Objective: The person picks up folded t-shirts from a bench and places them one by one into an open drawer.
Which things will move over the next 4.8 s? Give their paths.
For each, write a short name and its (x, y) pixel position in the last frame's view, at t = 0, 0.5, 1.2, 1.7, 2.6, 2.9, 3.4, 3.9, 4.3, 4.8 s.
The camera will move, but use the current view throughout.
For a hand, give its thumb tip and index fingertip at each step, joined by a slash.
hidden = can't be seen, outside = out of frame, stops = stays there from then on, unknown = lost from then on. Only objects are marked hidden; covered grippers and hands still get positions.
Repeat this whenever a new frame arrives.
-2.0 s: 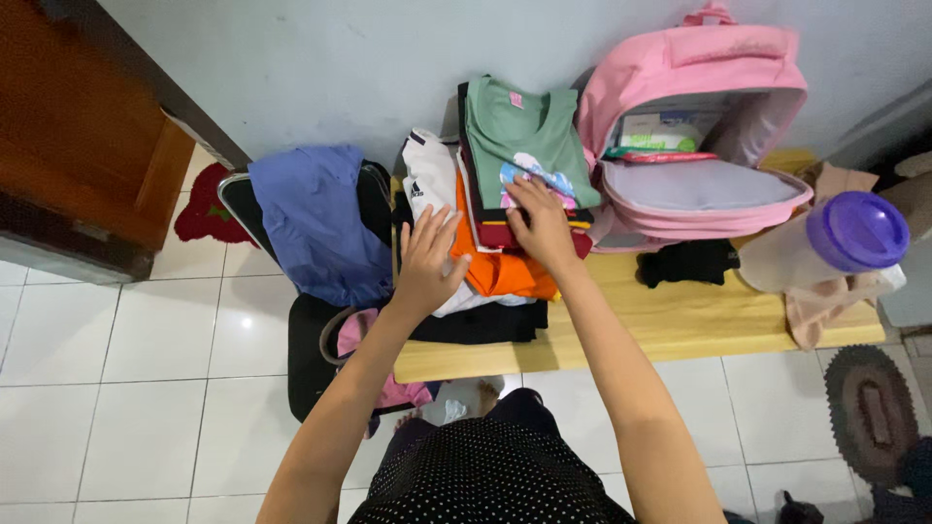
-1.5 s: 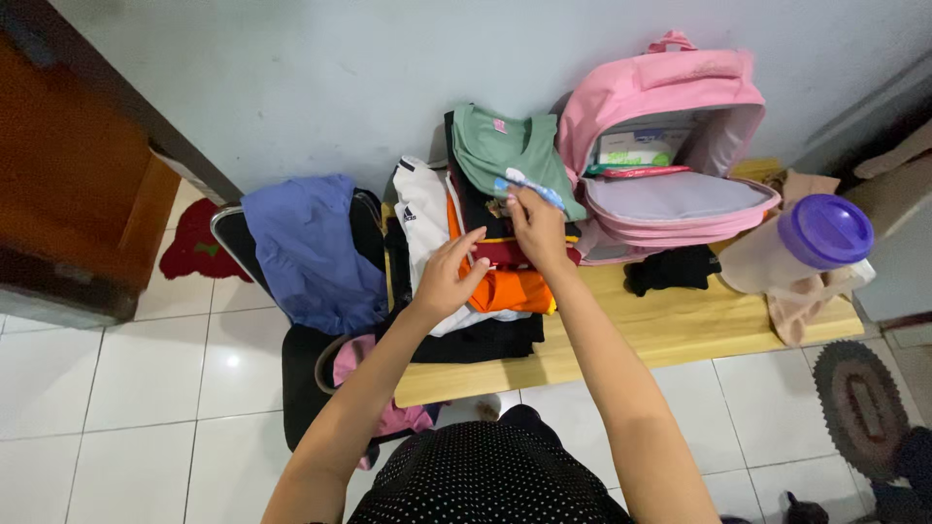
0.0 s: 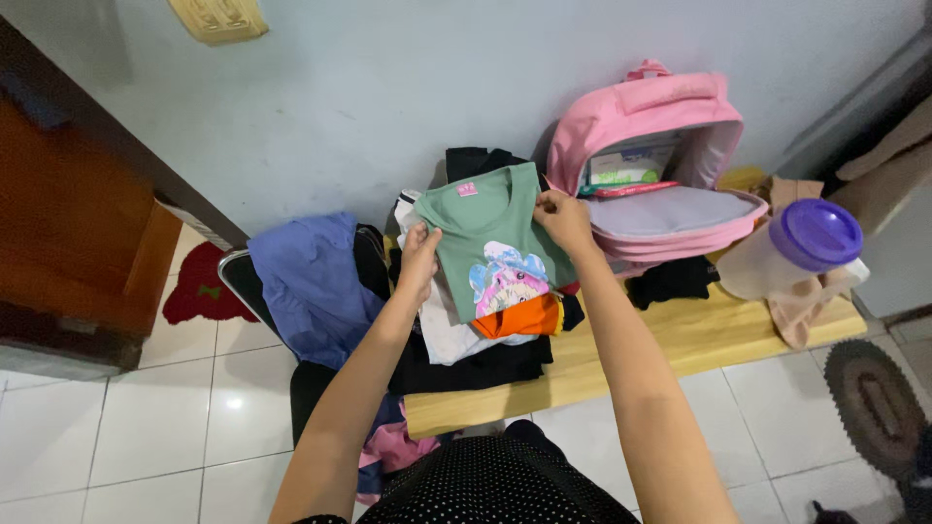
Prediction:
green t-shirt with cartoon print: (492, 245) (492, 243) (493, 242) (495, 241) (430, 272) (385, 305) (269, 403) outside outside outside
left hand: (438, 229)/(435, 221) (428, 218)/(432, 217) (430, 217)/(417, 210) (454, 250)/(440, 231) (380, 310)/(371, 284) (325, 361)/(314, 334) (173, 513)/(158, 475) outside outside outside
right hand: (536, 208)/(540, 200) (525, 186)/(530, 186) (536, 178)/(545, 169) (536, 214)/(535, 203) (472, 243)/(465, 234) (413, 278)/(405, 265) (271, 386)/(259, 369) outside/(116, 523) outside outside

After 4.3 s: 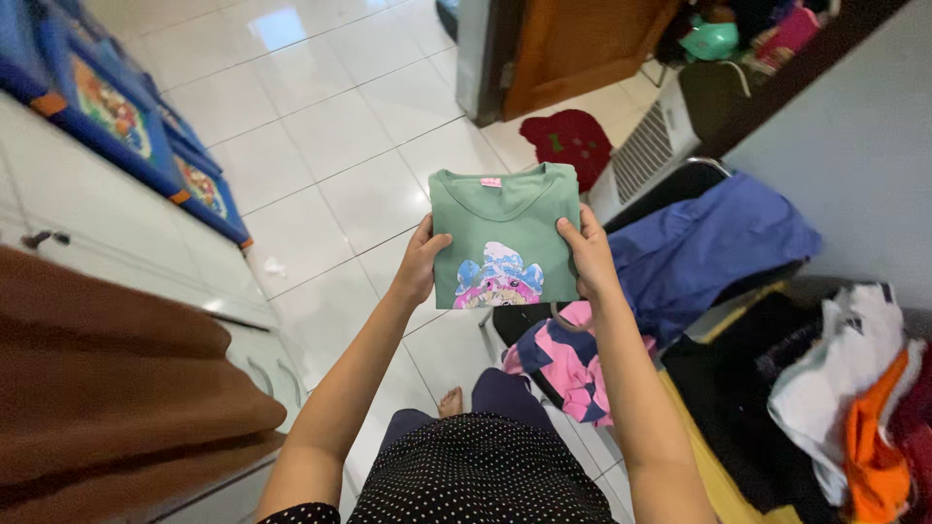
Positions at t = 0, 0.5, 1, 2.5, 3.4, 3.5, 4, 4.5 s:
green t-shirt with cartoon print: (505, 239) (447, 198) (425, 108) outside outside outside outside outside
left hand: (448, 238)/(454, 211) (393, 205)/(394, 187) (378, 123)/(374, 109) outside outside outside outside outside
right hand: (560, 220)/(557, 205) (494, 170)/(488, 154) (465, 74)/(456, 63) outside outside outside outside outside

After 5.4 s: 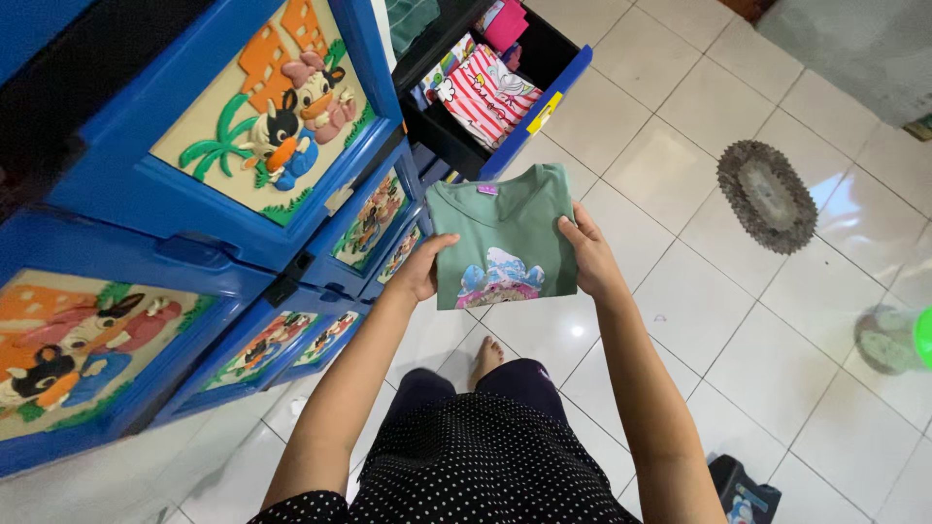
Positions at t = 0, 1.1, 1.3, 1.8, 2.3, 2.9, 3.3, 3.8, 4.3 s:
green t-shirt with cartoon print: (504, 240) (508, 111) (496, 87) (491, 38) (530, 27) (525, 33) (487, 39) (486, 55) (486, 58)
left hand: (455, 237)/(470, 237) (469, 86)/(495, 87) (457, 58)/(483, 55) (462, 36)/(482, 27) (436, 59)/(481, 32) (485, 62)/(461, 37) (473, 70)/(433, 42) (493, 89)/(447, 63) (491, 101)/(466, 67)
right hand: (562, 220)/(551, 200) (563, 117)/(550, 116) (563, 110)/(544, 116) (559, 30)/(527, 39) outside (560, 3)/(546, 5) (515, 22)/(505, 17) (511, 29)/(502, 27) (525, 57)/(513, 19)

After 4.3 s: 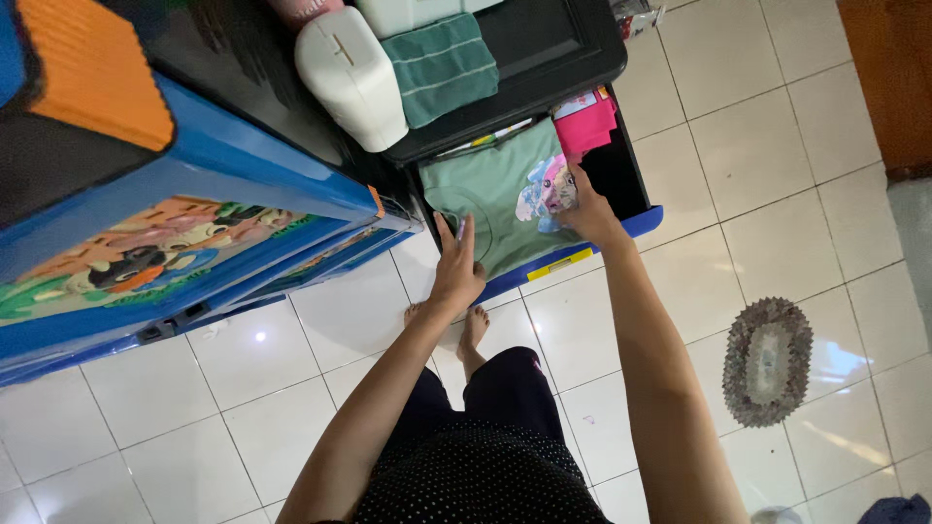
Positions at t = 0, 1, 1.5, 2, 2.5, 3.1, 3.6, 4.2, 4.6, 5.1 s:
left hand: (475, 268)/(469, 211) (500, 255)/(499, 232) (486, 218)/(485, 162) (487, 220)/(485, 160) (490, 190)/(492, 145) (473, 143)/(462, 135) (484, 168)/(469, 134) (494, 242)/(486, 171) (487, 233)/(476, 181) (483, 250)/(467, 203)
right hand: (558, 217)/(571, 161) (542, 204)/(547, 200) (498, 179)/(497, 138) (500, 195)/(511, 143) (488, 204)/(494, 155) (481, 207)/(490, 151) (486, 207)/(490, 140) (521, 187)/(532, 144) (526, 203)/(544, 160) (529, 227)/(544, 182)

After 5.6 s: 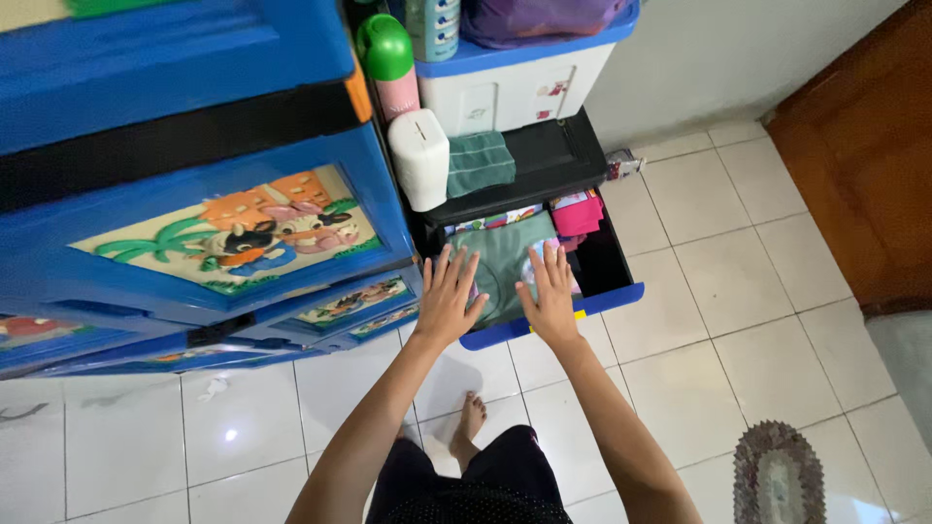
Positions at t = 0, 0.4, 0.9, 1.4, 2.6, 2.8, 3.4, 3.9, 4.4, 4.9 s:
left hand: (485, 297)/(475, 254) (443, 313)/(429, 269) (350, 385)/(322, 338) (228, 485)/(182, 447) outside outside outside outside outside outside
right hand: (519, 284)/(533, 250) (470, 302)/(484, 262) (372, 374)/(383, 329) (249, 473)/(248, 428) outside outside outside outside outside outside

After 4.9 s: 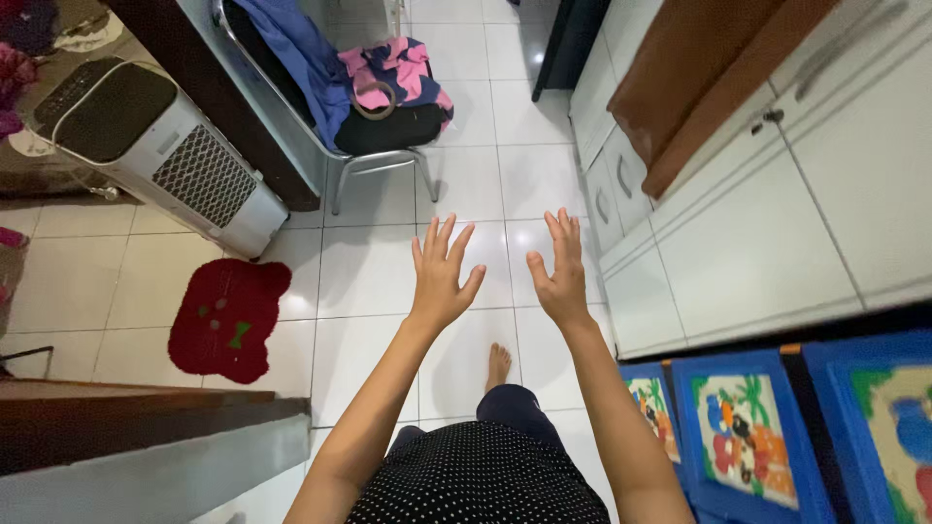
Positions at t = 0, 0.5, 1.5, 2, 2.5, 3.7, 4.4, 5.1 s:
left hand: (483, 269)/(471, 228) (513, 144)/(496, 105) outside outside outside outside outside outside
right hand: (530, 254)/(547, 215) (555, 126)/(565, 89) outside outside outside outside outside outside

